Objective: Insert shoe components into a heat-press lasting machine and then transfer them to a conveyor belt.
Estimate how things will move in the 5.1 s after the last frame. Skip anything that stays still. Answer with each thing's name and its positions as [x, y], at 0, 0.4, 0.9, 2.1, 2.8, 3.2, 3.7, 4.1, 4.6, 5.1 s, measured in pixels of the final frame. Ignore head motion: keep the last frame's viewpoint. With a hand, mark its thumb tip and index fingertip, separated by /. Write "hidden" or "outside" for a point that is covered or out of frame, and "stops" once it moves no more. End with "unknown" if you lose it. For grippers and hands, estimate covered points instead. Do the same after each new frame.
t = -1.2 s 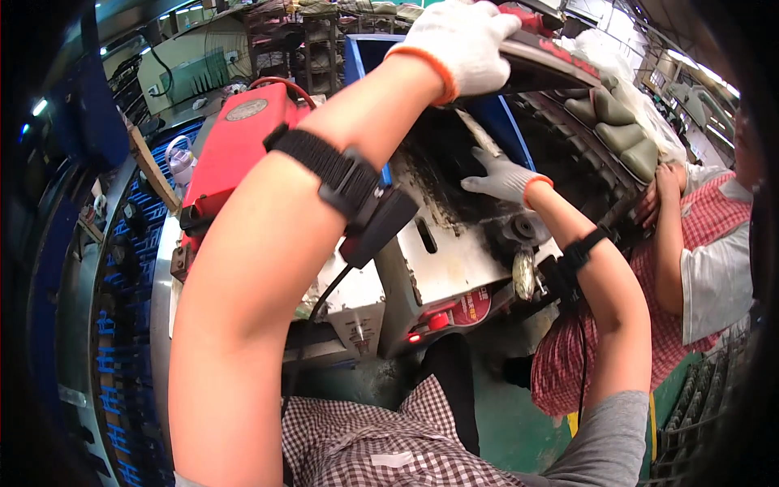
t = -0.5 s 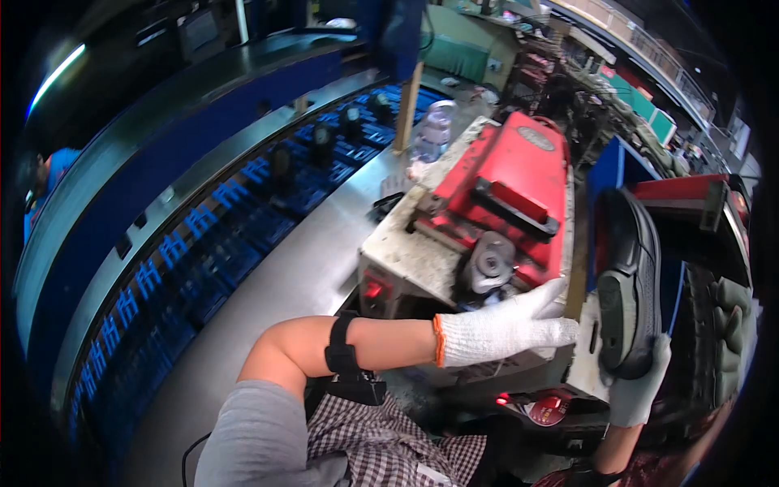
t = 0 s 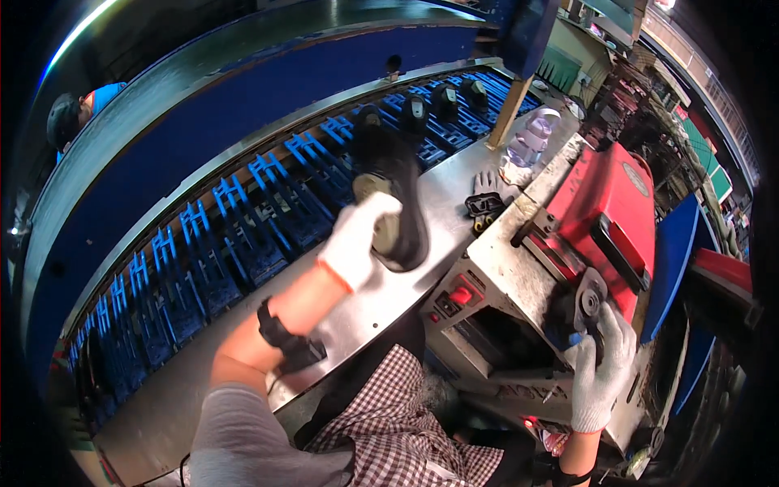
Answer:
black shoe on a last: [388, 195] [323, 142] [342, 149] stops
black shoe on a last: hidden hidden hidden hidden hidden hidden hidden [188, 255] [188, 255] [214, 236]
left hand: [391, 201]/[398, 203] [329, 150]/[310, 142] [370, 237]/[361, 200] [369, 241]/[365, 219] [365, 236]/[363, 216] [357, 232]/[356, 216] [361, 230]/[360, 220] [358, 231]/[362, 223] [344, 248]/[343, 231] [192, 206]/[183, 237]
right hand: [590, 343]/[605, 308] [592, 344]/[600, 316] [590, 338]/[605, 307] [589, 334]/[606, 302] [582, 329]/[601, 302] [574, 326]/[596, 300] [579, 326]/[601, 298] [580, 328]/[600, 299] [581, 330]/[600, 300] [602, 331]/[614, 304]

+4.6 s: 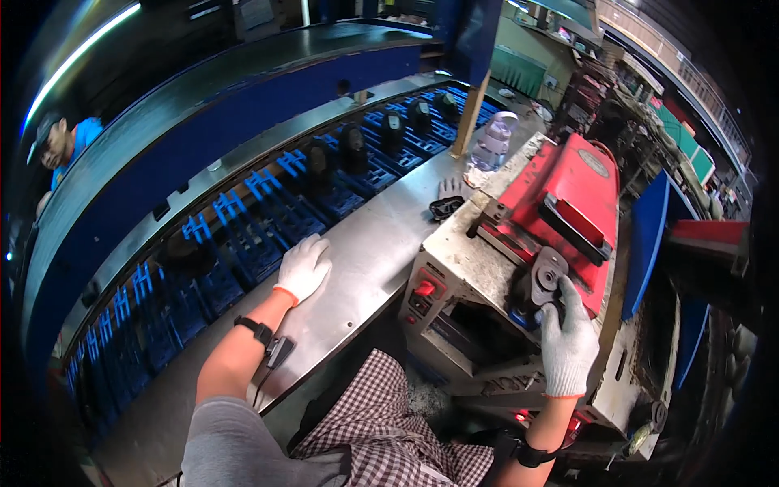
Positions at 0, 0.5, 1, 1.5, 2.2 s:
black shoe on a last: [185, 259] [207, 250] [225, 249] [630, 312] [672, 333]
left hand: [324, 254]/[323, 240] [186, 223]/[178, 254] [210, 247]/[226, 236] [538, 318]/[543, 332] unknown
right hand: [550, 309]/[566, 278] [576, 311]/[586, 284] [559, 313]/[573, 282] [581, 365]/[597, 311] [659, 333]/[675, 311]

